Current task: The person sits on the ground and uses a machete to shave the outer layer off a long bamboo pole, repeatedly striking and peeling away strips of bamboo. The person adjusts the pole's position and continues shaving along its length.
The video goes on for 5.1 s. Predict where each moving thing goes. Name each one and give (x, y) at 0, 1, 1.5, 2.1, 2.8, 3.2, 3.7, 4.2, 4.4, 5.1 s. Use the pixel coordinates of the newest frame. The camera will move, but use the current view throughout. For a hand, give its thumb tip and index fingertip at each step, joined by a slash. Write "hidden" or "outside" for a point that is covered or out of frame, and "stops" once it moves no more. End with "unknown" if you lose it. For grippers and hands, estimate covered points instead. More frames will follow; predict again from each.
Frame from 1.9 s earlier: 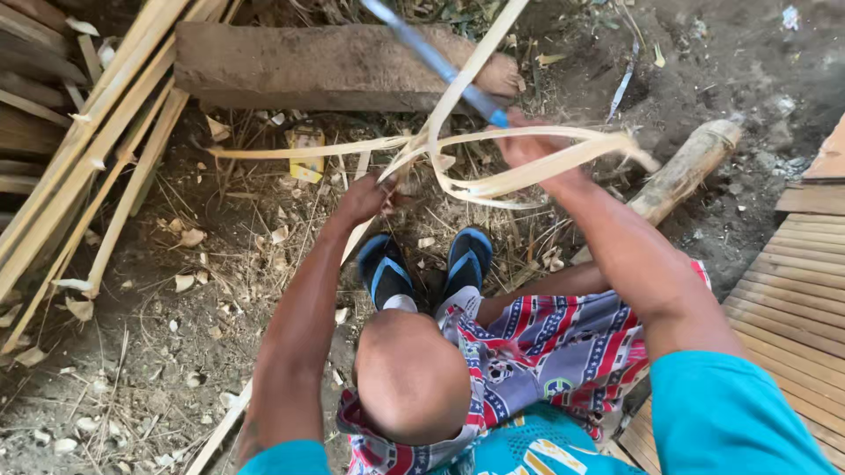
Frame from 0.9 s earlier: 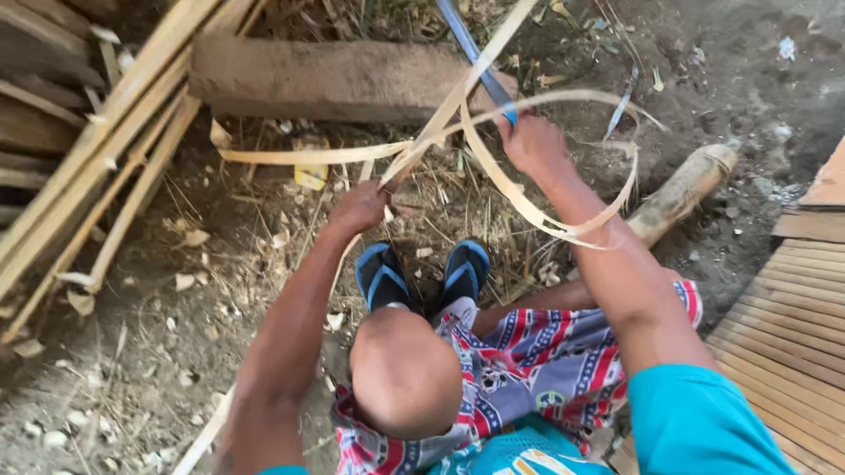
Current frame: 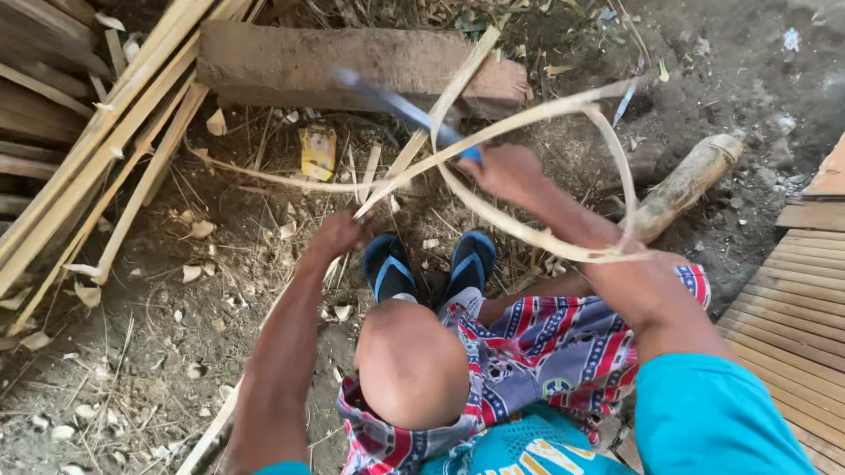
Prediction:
machete with blue handle: (420, 117) (487, 77) (527, 156) (472, 98) (440, 85) (445, 87) (455, 86) (511, 82) (535, 123) (538, 116)
bunch of thin peeled bamboo strips: (508, 125) (473, 158) (394, 153) (372, 147) (343, 145) (348, 152) (317, 126) (409, 113) (447, 101) (469, 97)
left hand: (370, 221)/(359, 218) (444, 219)/(445, 166) (348, 197)/(321, 163) (342, 200)/(316, 193) (324, 198)/(294, 170) (331, 192)/(291, 153) (289, 185)/(273, 175) (381, 153)/(371, 149) (429, 140)/(418, 143) (446, 124)/(439, 155)
right hand: (471, 161)/(488, 150) (499, 157)/(516, 142) (516, 175)/(518, 170) (472, 137)/(476, 146) (432, 128)/(432, 128) (437, 133)/(437, 128) (451, 132)/(445, 125) (516, 129)/(497, 120) (520, 158)/(513, 157) (505, 194)/(501, 199)

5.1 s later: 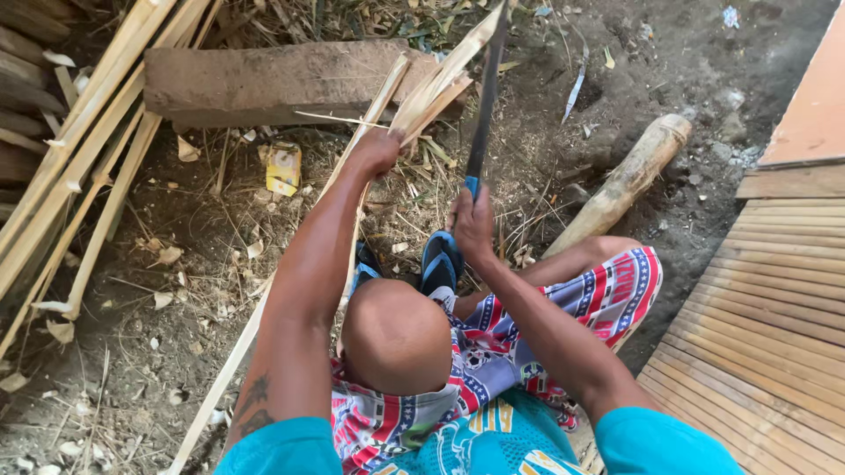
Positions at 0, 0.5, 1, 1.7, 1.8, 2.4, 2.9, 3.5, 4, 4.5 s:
machete with blue handle: (485, 112) (493, 112) (441, 76) (455, 163) (452, 143) (458, 107) (399, 110) (398, 110) (392, 129) (372, 111)
long bamboo slat: (285, 261) (285, 261) (285, 261) (285, 261) (285, 261) (287, 268) (298, 277) (293, 260) (327, 256) (321, 242)
bunch of thin peeled bamboo strips: (422, 103) (421, 94) (402, 114) (481, 103) (508, 74) stops
left hand: (401, 130)/(399, 161) (403, 119)/(403, 143) (392, 128)/(390, 157) (459, 70)/(519, 43) (435, 83)/(483, 52) (335, 200)/(329, 207) (352, 214)/(348, 203) (344, 210)/(339, 194) (365, 205)/(364, 175) (363, 183)/(359, 187)
right hand: (464, 189)/(462, 195) (460, 189)/(460, 191) (462, 132)/(473, 130) (451, 187)/(452, 190) (450, 185)/(453, 188) (449, 151)/(448, 157) (434, 153)/(450, 155) (435, 161)/(455, 159) (441, 166)/(461, 171) (422, 163)/(446, 161)

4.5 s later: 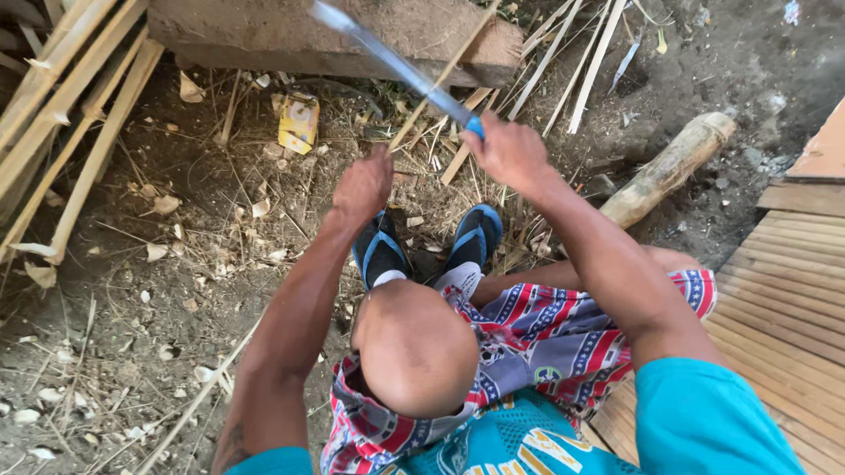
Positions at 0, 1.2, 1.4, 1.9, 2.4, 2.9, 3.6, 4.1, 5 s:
machete with blue handle: (412, 77) (482, 44) (471, 51) (476, 44) (377, 130) (490, 47) (359, 155) (431, 42) (413, 71)
long bamboo slat: (341, 218) (332, 218) (313, 239) (273, 268) (264, 268) (269, 272) (291, 259) (298, 236) (279, 222)
left hand: (389, 155)/(382, 158) (364, 196)/(366, 179) (365, 190)/(363, 174) (320, 216)/(313, 216) (332, 197)/(324, 191) (330, 225)/(315, 205) (330, 237)/(311, 209) (311, 205)/(295, 186) (304, 205)/(291, 195)
right hand: (459, 144)/(482, 145) (492, 97)/(511, 101) (486, 115)/(505, 115) (491, 94)/(507, 100) (443, 170)/(461, 155) (509, 107)/(528, 118) (412, 202)/(434, 190) (459, 131)/(483, 127) (449, 151)/(468, 145)

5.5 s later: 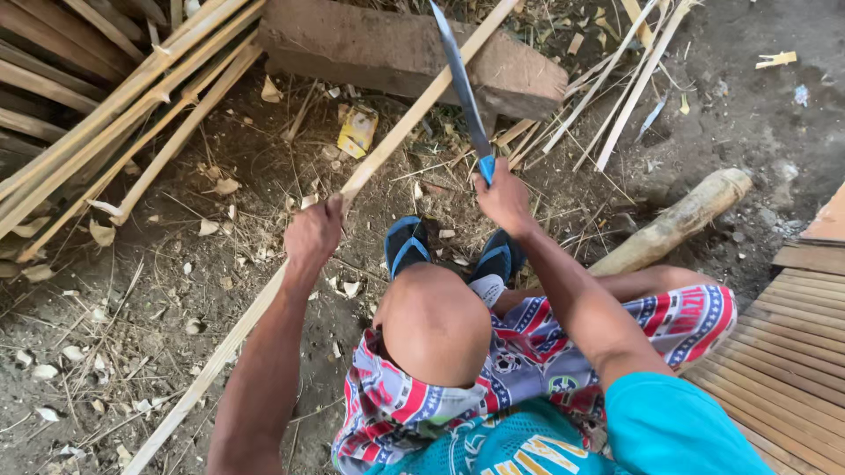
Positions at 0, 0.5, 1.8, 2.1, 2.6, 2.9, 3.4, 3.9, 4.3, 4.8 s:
machete with blue handle: (466, 95) (444, 104) (429, 103) (388, 154) (405, 124) (373, 184) (364, 200) (488, 88) (381, 191) (376, 204)
long bamboo slat: (322, 220) (352, 227) (394, 146) (391, 137) (391, 135) (397, 139) (391, 140) (378, 164) (391, 150) (388, 159)
left hand: (340, 199)/(331, 215) (416, 143)/(401, 129) (345, 229)/(348, 239) (348, 211)/(341, 212) (343, 219)/(340, 229) (357, 212)/(353, 213) (347, 218)/(347, 227) (323, 255)/(320, 260) (349, 226)/(342, 226) (348, 230)/(341, 232)
right hand: (477, 178)/(493, 174) (462, 181)/(480, 172) (466, 169)/(481, 162) (434, 203)/(454, 199) (454, 168)/(475, 162) (437, 214)/(456, 204) (439, 211)/(458, 202) (500, 130)/(517, 131) (431, 214)/(452, 206) (444, 212)/(464, 198)

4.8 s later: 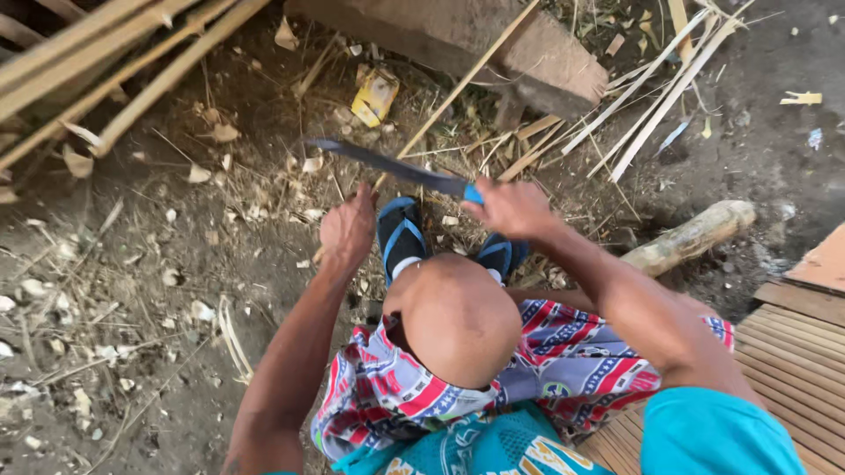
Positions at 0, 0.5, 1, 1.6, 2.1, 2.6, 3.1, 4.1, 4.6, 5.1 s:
machete with blue handle: (407, 172) (602, 56) (453, 105) (400, 184) (407, 162) (533, 86) (470, 101) (603, 68) (437, 147) (434, 153)
long bamboo slat: (428, 125) (415, 136) (422, 129) (435, 125) (445, 122) (437, 139) (431, 133) (360, 199) (364, 194) (374, 204)
left hand: (372, 192)/(363, 193) (346, 213)/(335, 211) (379, 179)/(366, 176) (380, 192)/(367, 198) (403, 182)/(398, 190) (381, 203)/(374, 202) (429, 146)/(430, 146) (381, 188)/(369, 186) (391, 179)/(371, 181) (393, 196)/(387, 193)
right hand: (477, 193)/(498, 183) (593, 107)/(605, 121) (490, 167)/(507, 166) (476, 212)/(491, 203) (471, 201)/(488, 192) (553, 140)/(570, 146) (513, 162)/(527, 170) (598, 106)/(607, 125) (505, 189)/(519, 181) (485, 191)/(506, 185)

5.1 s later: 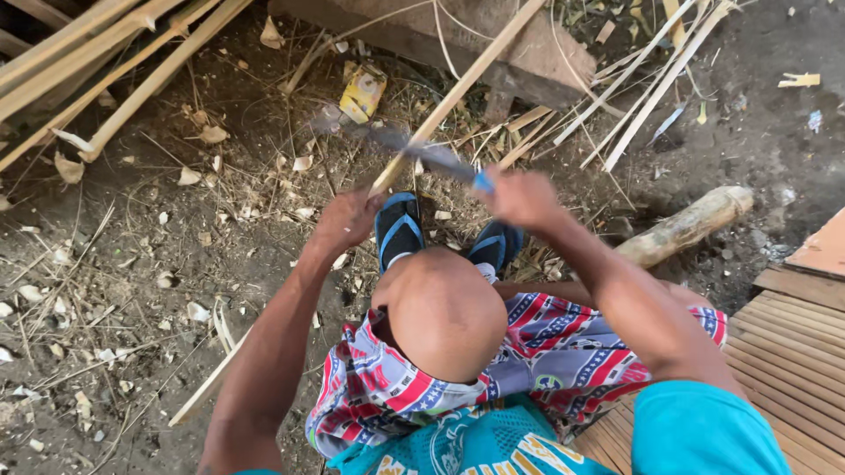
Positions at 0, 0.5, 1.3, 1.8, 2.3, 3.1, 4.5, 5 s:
machete with blue handle: (420, 153) (507, 69) (406, 166) (454, 92) (510, 69) (566, 66) (533, 60) (438, 108)
long bamboo slat: (363, 207) (355, 209) (363, 196) (357, 207) (357, 216) (347, 224) (346, 214) (349, 209)
left hand: (381, 198)/(376, 195) (375, 203)/(366, 202) (377, 185)/(373, 181) (409, 155)/(404, 133) (420, 144)/(420, 125) (385, 190)/(375, 175) (380, 187)/(377, 192) (390, 179)/(374, 171)
right hand: (473, 189)/(494, 181) (531, 130)/(545, 143) (465, 201)/(487, 196) (493, 159)/(511, 152) (536, 128)/(539, 145) (554, 115)/(568, 134) (556, 126)/(569, 141) (478, 176)/(500, 166)

